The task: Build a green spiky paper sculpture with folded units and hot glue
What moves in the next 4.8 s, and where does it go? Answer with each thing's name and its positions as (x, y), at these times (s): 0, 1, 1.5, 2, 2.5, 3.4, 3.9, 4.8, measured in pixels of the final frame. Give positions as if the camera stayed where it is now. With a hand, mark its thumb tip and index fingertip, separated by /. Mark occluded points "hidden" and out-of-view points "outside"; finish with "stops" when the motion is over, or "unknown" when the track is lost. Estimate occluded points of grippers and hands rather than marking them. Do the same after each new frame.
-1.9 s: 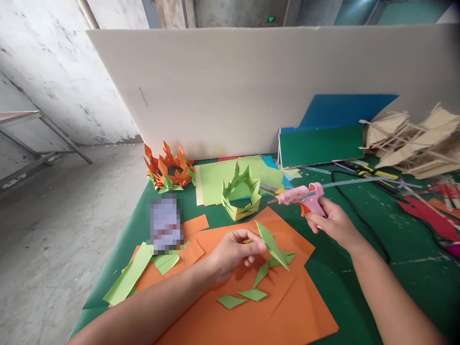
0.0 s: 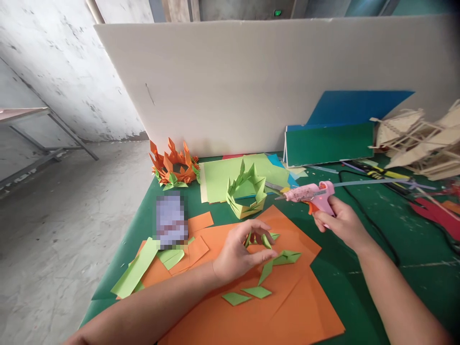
pink hot glue gun: (313, 196) (307, 208) (301, 213) (301, 213) (303, 212) (304, 211) (317, 201) (319, 201)
folded green paper spike: (263, 240) (263, 230) (263, 230) (261, 229) (258, 225) (254, 221) (254, 226) (262, 225)
folded green paper spike: (248, 240) (248, 254) (249, 253) (248, 253) (246, 248) (243, 244) (243, 248) (244, 250)
left hand: (278, 253)/(268, 233) (263, 223)/(261, 218) (263, 222)/(261, 217) (260, 219)/(260, 217) (252, 216)/(253, 213) (247, 212)/(248, 209) (252, 216)/(255, 216) (257, 221)/(248, 216)
right hand: (316, 214)/(317, 212) (301, 224)/(307, 216) (301, 226)/(300, 219) (303, 226)/(305, 223) (307, 225)/(309, 225) (305, 224)/(309, 221) (318, 203)/(321, 214) (257, 215)/(259, 214)

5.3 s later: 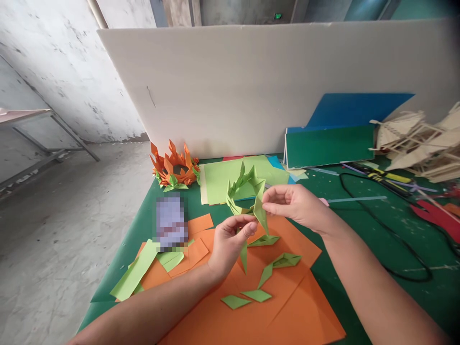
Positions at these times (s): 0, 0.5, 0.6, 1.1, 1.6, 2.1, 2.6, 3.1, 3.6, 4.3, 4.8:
folded green paper spike: (261, 214) (254, 217) (253, 217) (253, 217) (253, 216) (254, 215) (257, 219) (254, 208) (272, 186) (276, 183) (266, 190)
left hand: (257, 223)/(255, 221) (255, 221)/(251, 223) (255, 221)/(251, 223) (254, 222)/(249, 221) (252, 221)/(251, 224) (253, 221)/(252, 227) (247, 215)/(247, 220) (231, 213)/(233, 217) (236, 211)/(234, 218) (247, 217)/(246, 206) (249, 217)/(248, 204)
right hand: (262, 209)/(264, 206) (257, 215)/(258, 202) (257, 215)/(257, 201) (259, 219)/(255, 207) (258, 217)/(257, 211) (257, 220)/(255, 216) (257, 217)/(257, 211) (254, 207)/(254, 201) (269, 192)/(273, 185) (275, 186)/(279, 180) (262, 195)/(266, 188)

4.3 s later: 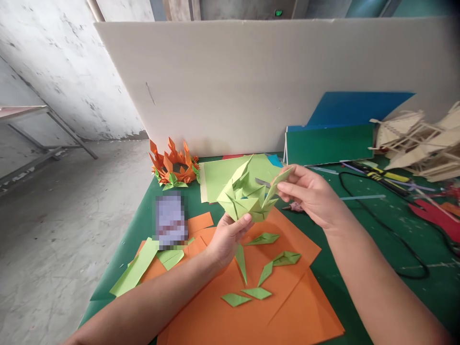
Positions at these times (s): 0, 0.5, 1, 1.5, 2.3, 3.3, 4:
folded green paper spike: (279, 181) (268, 188) (268, 190) (264, 194) (266, 195) (265, 198) (266, 200)
left hand: (249, 215)/(248, 205) (251, 216)/(249, 202) (250, 215)/(248, 201) (248, 213)/(250, 208) (250, 216)/(251, 207) (250, 215)/(252, 210) (250, 212)/(253, 213)
right hand: (277, 184)/(281, 178) (264, 193)/(268, 186) (263, 192)/(267, 189) (259, 197)/(264, 191) (258, 201)/(262, 187) (253, 207)/(257, 182) (253, 211)/(256, 184)

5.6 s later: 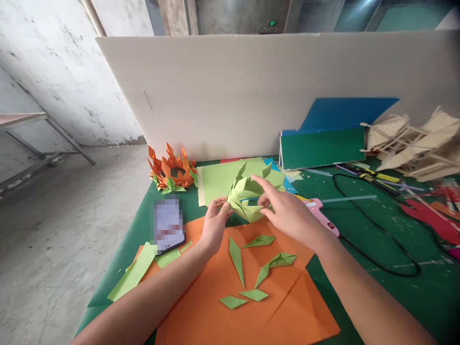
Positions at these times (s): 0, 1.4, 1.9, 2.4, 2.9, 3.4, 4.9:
pink hot glue gun: (316, 210) (314, 205) (303, 212) (299, 212) (299, 212) (301, 212) (311, 213)
green spiky paper ring: (249, 196) (257, 199) stops
folded green paper spike: (259, 241) (258, 227) (260, 228) (262, 228) (259, 225) (254, 220) (254, 223)
left hand: (230, 202)/(227, 200) (265, 227)/(264, 234) (262, 221)/(256, 223) (263, 220)/(254, 222) (260, 219)/(250, 219) (252, 214)/(245, 215) (253, 218)/(253, 219)
right hand: (267, 208)/(252, 177) (323, 220)/(314, 209) (299, 225)/(301, 218) (299, 223)/(305, 224) (302, 223)/(304, 222) (307, 224)/(312, 226) (305, 204)/(306, 209)

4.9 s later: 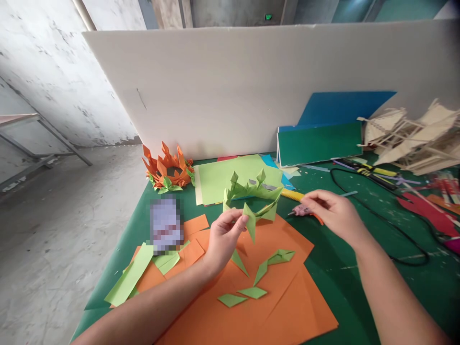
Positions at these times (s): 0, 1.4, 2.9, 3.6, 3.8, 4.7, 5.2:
green spiky paper ring: (251, 197) (248, 195) (244, 201) stops
folded green paper spike: (250, 221) (262, 204) (252, 193) stops
left hand: (248, 217)/(249, 217) (245, 217)/(242, 215) (244, 214)/(240, 203) stops
right hand: (302, 201)/(302, 206) (265, 193)/(264, 196) (255, 192)/(258, 192) (253, 193)/(256, 195) (253, 193)/(255, 196) (248, 209)/(251, 195) (249, 209)/(250, 194)

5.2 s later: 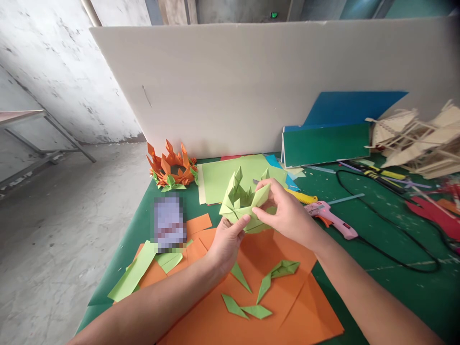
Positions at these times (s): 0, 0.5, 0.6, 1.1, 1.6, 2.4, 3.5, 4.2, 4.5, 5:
pink hot glue gun: (328, 214) (328, 214) (328, 214) (328, 214) (328, 214) (328, 214) (323, 211) (326, 200) (312, 192) (305, 202)
folded green paper spike: (239, 275) (239, 275) (239, 275) (239, 275) (239, 275) (239, 275) hidden (264, 237) (265, 227) (269, 228)
left hand: (250, 215)/(247, 207) (249, 215)/(247, 204) (249, 215)/(247, 203) (250, 216)/(250, 205) (250, 215)/(249, 203) (250, 215)/(246, 204) (263, 297)/(265, 286) (271, 242)/(258, 241) (264, 229)/(264, 230) (271, 228)/(258, 225)
right hand: (257, 210)/(258, 195) (256, 208)/(256, 193) (257, 206)/(256, 193) (262, 202)/(262, 182) (259, 205)/(258, 182) (255, 210)/(258, 172) (322, 218)/(339, 219) (330, 206)/(335, 210) (308, 206)/(312, 200) (312, 210)/(319, 211)

